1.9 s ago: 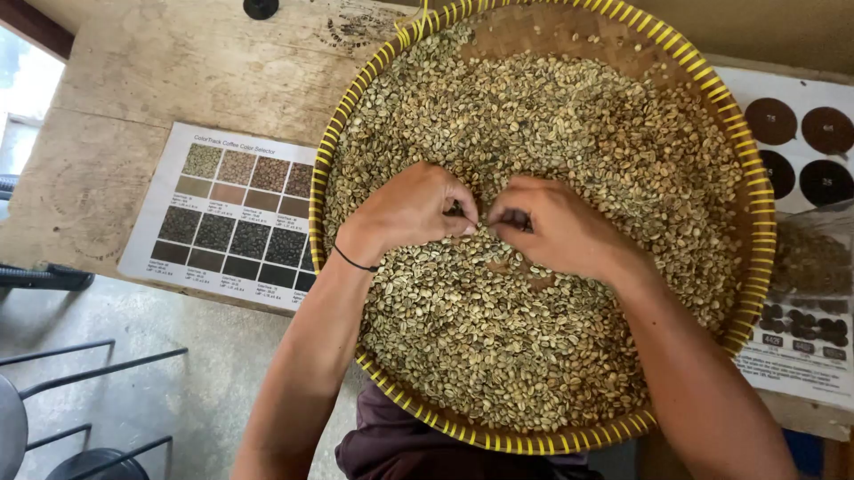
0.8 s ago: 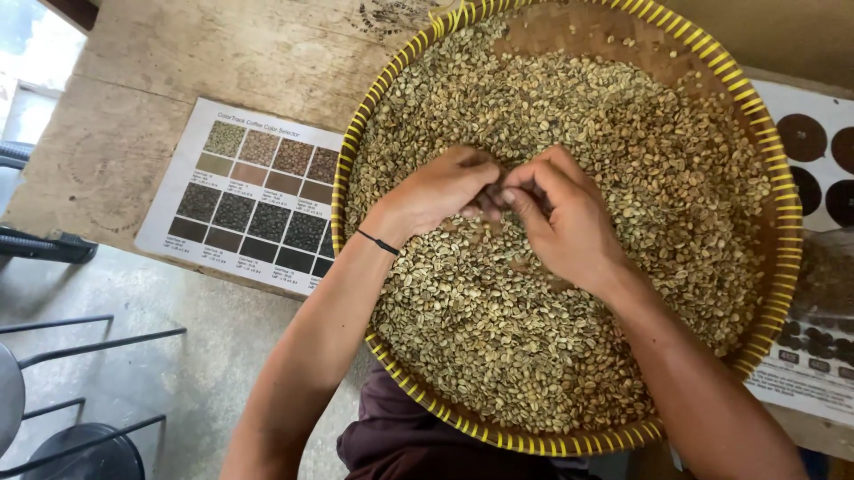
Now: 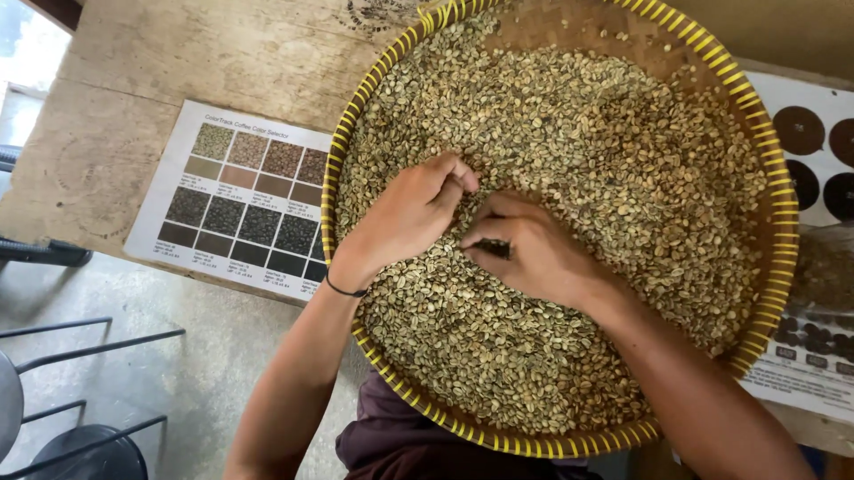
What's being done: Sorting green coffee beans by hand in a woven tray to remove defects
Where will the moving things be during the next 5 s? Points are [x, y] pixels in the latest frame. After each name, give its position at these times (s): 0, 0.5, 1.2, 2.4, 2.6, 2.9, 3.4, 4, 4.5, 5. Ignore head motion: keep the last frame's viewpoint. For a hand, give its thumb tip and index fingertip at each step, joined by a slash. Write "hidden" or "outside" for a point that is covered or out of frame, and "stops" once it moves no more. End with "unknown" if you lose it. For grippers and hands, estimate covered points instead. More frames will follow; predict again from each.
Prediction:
left hand: [457, 177]/[476, 185] [465, 181]/[474, 195] [460, 185]/[479, 186] [501, 212]/[505, 217] [504, 216]/[507, 218] [508, 242]/[516, 237] [514, 250]/[522, 247] [507, 242]/[510, 241] [481, 159]/[492, 172] [509, 260]/[514, 261]
right hand: [474, 254]/[467, 247] [480, 260]/[475, 252] [489, 234]/[486, 230] [542, 237]/[534, 226] [532, 231]/[527, 218] [542, 246]/[533, 234] [557, 218]/[552, 213] [563, 193]/[569, 229] [550, 242]/[531, 235] [554, 247]/[538, 244]

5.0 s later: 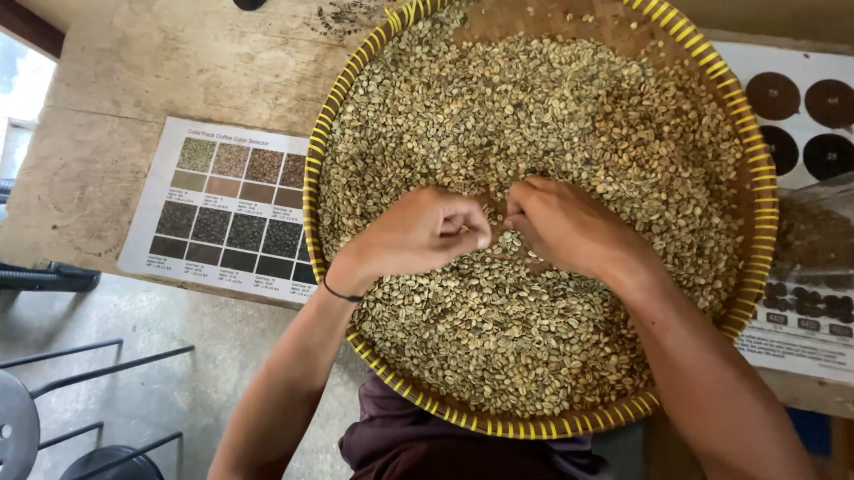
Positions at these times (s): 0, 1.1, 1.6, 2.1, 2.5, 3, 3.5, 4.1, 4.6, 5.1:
left hand: [483, 243]/[489, 245] [452, 180]/[460, 197] [423, 206]/[448, 215] [472, 275]/[485, 271] [465, 260]/[473, 258] [454, 230]/[456, 229] [448, 264]/[456, 256] [432, 220]/[457, 231] [450, 257]/[465, 253] [438, 215]/[452, 225]
right hand: [529, 229]/[515, 227] [492, 261]/[483, 251] [461, 270]/[456, 264] [525, 235]/[502, 237] [504, 271]/[490, 258] [479, 267]/[476, 262] [475, 280]/[476, 270] [522, 232]/[506, 232] [495, 293]/[481, 279] [497, 278]/[489, 275]

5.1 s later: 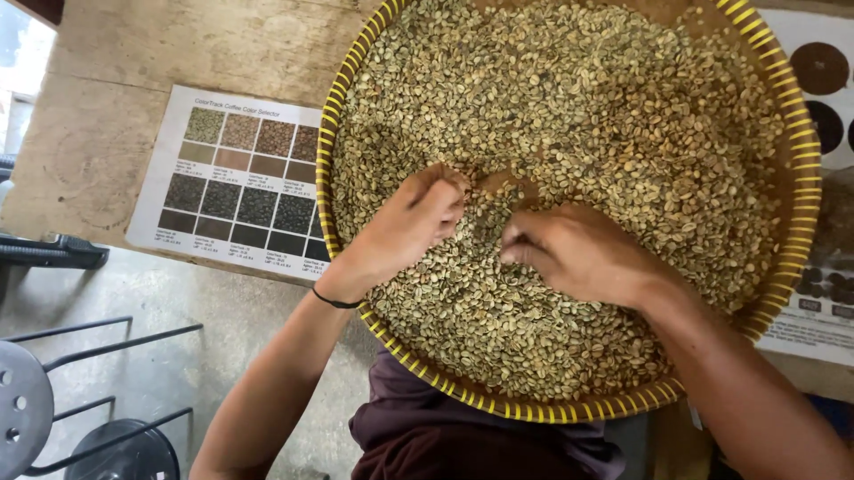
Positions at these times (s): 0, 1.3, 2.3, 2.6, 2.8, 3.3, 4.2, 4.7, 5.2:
left hand: [458, 189]/[471, 200] [478, 228]/[487, 224] [512, 199]/[511, 201] [501, 173]/[517, 188] [485, 169]/[505, 182] [496, 192]/[512, 192] [484, 126]/[496, 160] [485, 174]/[505, 188] [498, 255]/[505, 250]
right hand: [516, 257]/[507, 253] [521, 228]/[512, 216] [550, 228]/[541, 218] [547, 218]/[534, 220] [539, 236]/[528, 227] [552, 241]/[537, 230] [530, 234]/[519, 225] [526, 265]/[511, 249] [540, 254]/[525, 237]

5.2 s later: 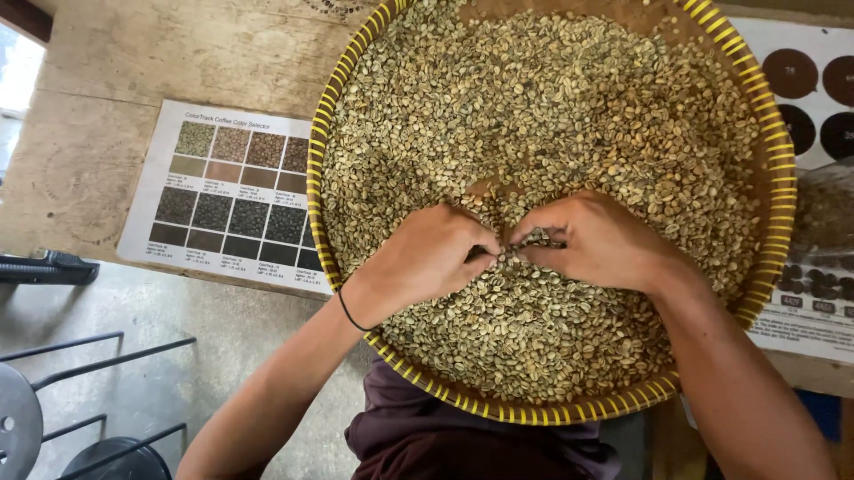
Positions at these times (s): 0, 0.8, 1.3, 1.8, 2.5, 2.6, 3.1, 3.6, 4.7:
handful of dark defective coffee beans: hidden hidden [452, 226] [465, 211] [482, 189] [479, 180] hidden hidden hidden
left hand: [487, 260]/[493, 254] [484, 262]/[483, 260] [477, 198]/[487, 207] [457, 190]/[478, 199] [487, 161]/[505, 157] [487, 150]/[501, 146] [588, 178]/[598, 130] [683, 204]/[673, 158] [507, 227]/[518, 225]
right hand: [528, 257]/[513, 241] [524, 271]/[519, 265] [551, 217]/[533, 217] [513, 245]/[503, 242] [529, 238]/[522, 238] [551, 205]/[536, 203] [577, 160]/[537, 162] [638, 211]/[685, 266] [781, 190]/[751, 179]

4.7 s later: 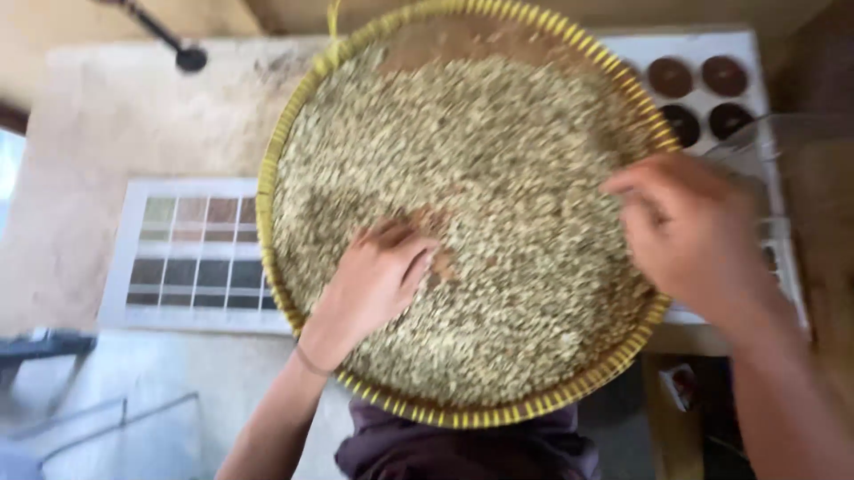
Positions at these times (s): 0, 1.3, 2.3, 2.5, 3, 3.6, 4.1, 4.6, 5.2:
left hand: [424, 256]/[435, 253] [412, 232]/[419, 237] [404, 223]/[432, 224] [405, 222]/[432, 226] [388, 222]/[403, 238] [410, 218]/[429, 248] [322, 190]/[347, 226] [323, 199]/[352, 224] [391, 255]/[401, 248]
right hand: [631, 195]/[609, 188] [468, 266]/[457, 264] [468, 274]/[462, 268] [468, 263]/[461, 251] [433, 281]/[426, 276] [431, 257]/[419, 254] [396, 374]/[347, 334] [480, 190]/[458, 177] [469, 225]/[456, 220]

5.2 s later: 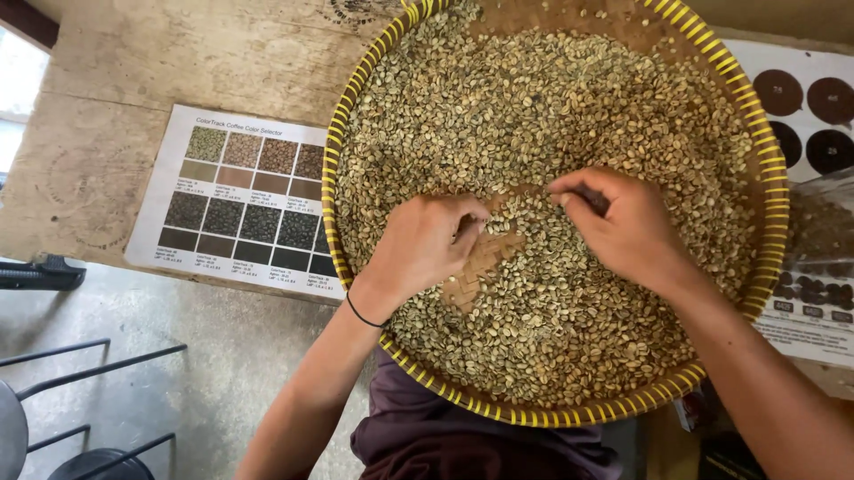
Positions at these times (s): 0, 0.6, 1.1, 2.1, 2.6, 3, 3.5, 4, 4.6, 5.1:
left hand: [475, 229]/[485, 223] [487, 239]/[492, 234] [494, 240]/[496, 235] [481, 208]/[489, 210] [488, 203]/[487, 209] [507, 183]/[505, 185] [478, 162]/[502, 166] [473, 225]/[477, 216] [482, 219]/[482, 217] [438, 152]/[445, 181]
right hand: [569, 210]/[553, 203] [541, 237]/[529, 213] [528, 234]/[523, 225] [526, 235]/[524, 227] [553, 220]/[540, 207] [575, 191]/[552, 193] [524, 248]/[518, 247] [536, 250]/[523, 247] [531, 230]/[520, 220] [484, 234]/[467, 228]

